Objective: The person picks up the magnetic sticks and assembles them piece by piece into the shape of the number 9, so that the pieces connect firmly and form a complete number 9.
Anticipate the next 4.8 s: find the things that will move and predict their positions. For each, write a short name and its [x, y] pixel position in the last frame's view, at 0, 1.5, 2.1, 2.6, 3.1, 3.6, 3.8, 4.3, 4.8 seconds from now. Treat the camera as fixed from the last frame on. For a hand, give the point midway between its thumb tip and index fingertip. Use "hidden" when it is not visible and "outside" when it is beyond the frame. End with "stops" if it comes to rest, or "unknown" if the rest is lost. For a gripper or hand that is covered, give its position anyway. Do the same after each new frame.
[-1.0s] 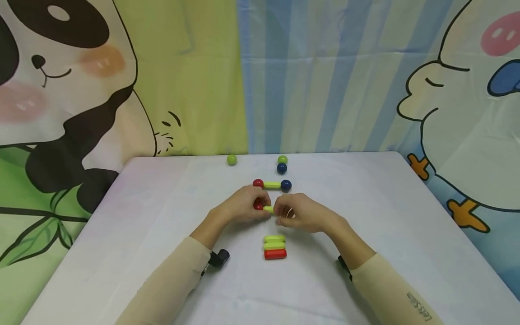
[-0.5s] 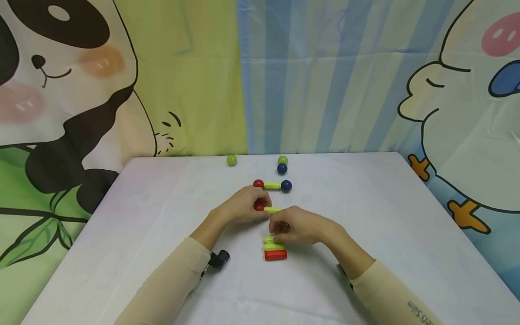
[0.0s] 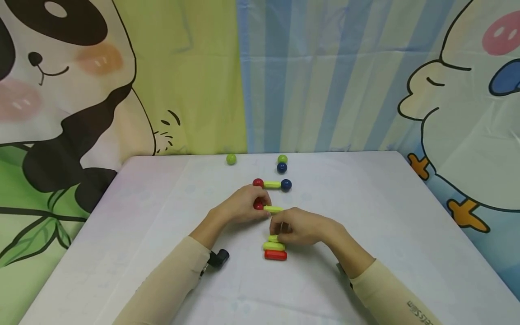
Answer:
yellow-green magnetic stick: [275, 238] [291, 192] [291, 195] [292, 196] [292, 196] [288, 196] stops
left hand: [267, 212] [267, 212] [269, 210] [270, 185] stops
right hand: [275, 240] [290, 196] [290, 197] [290, 197] [290, 198] [288, 198] stops

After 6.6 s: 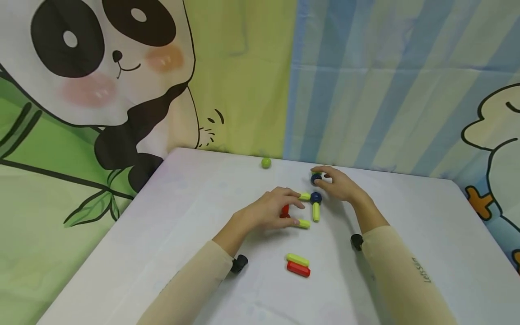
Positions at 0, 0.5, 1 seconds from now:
dark blue magnetic ball: [316, 179] [318, 182] [328, 188]
right hand: [313, 176] [312, 181] [323, 190]

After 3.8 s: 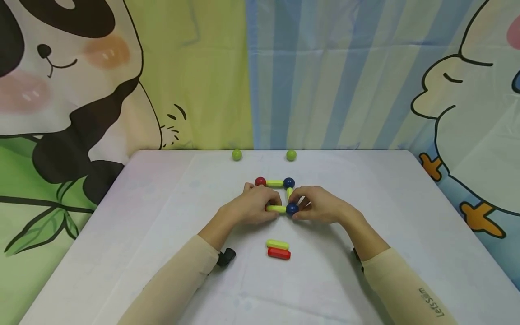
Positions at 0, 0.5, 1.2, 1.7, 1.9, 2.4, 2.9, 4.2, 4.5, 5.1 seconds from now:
left hand: [277, 214] [279, 214] [280, 214] [278, 214] [278, 213] [278, 213] [278, 211] [260, 188] stops
right hand: [290, 212] [292, 196] [292, 198] [290, 195] [288, 196] [288, 198] [288, 197] [281, 197] [280, 207] [273, 226]

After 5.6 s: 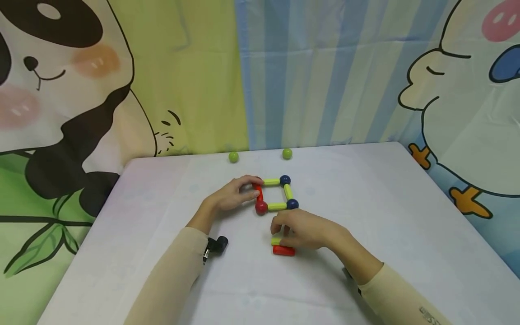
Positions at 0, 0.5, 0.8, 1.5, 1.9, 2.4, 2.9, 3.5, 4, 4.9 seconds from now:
yellow-green magnetic stick: [278, 241] [280, 241] [284, 238] [292, 221] stops
right hand: [275, 241] [277, 244] [279, 241] [289, 222] [296, 217] [295, 220] [293, 219] [297, 215] [298, 191] [289, 157]

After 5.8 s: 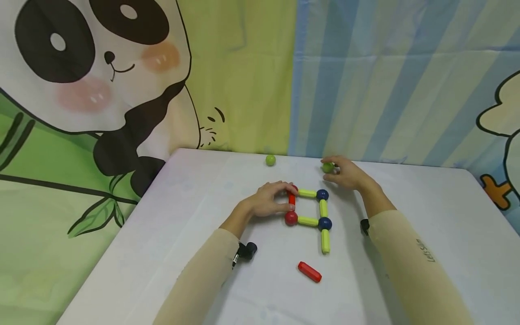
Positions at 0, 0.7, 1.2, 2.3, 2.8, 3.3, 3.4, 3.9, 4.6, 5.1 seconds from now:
green magnetic ball: [328, 167] [340, 186] [345, 204] [344, 240] [340, 250] [334, 260] [334, 261] [330, 260] [326, 253] [324, 253]
left hand: [294, 202] [294, 202] [292, 191] [322, 233] [323, 238] [324, 241] [324, 241] [324, 239] [322, 233] [318, 218]
right hand: [322, 170] [333, 187] [340, 205] [342, 243] [338, 255] [333, 265] [333, 266] [331, 265] [328, 259] [325, 257]

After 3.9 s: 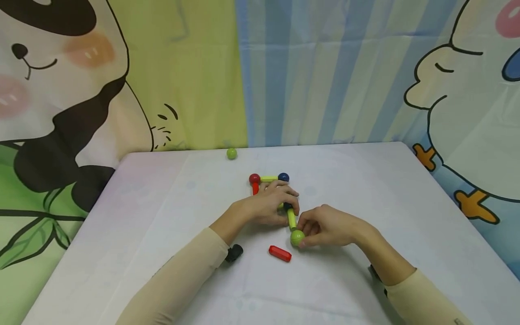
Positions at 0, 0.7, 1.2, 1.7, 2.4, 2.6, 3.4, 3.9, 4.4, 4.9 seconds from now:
red magnetic stick: [280, 254] [280, 254] [280, 254] [280, 254] [280, 254] [280, 254] [281, 254] [281, 251] [271, 239] [269, 238]
left hand: [291, 220] [289, 216] [283, 202] [268, 203] [259, 222] [264, 233] [275, 258] [275, 254] [266, 242] [263, 230]
right hand: [299, 243] [295, 238] [293, 236] [287, 240] [288, 238] [289, 238] [289, 238] [291, 236] stops

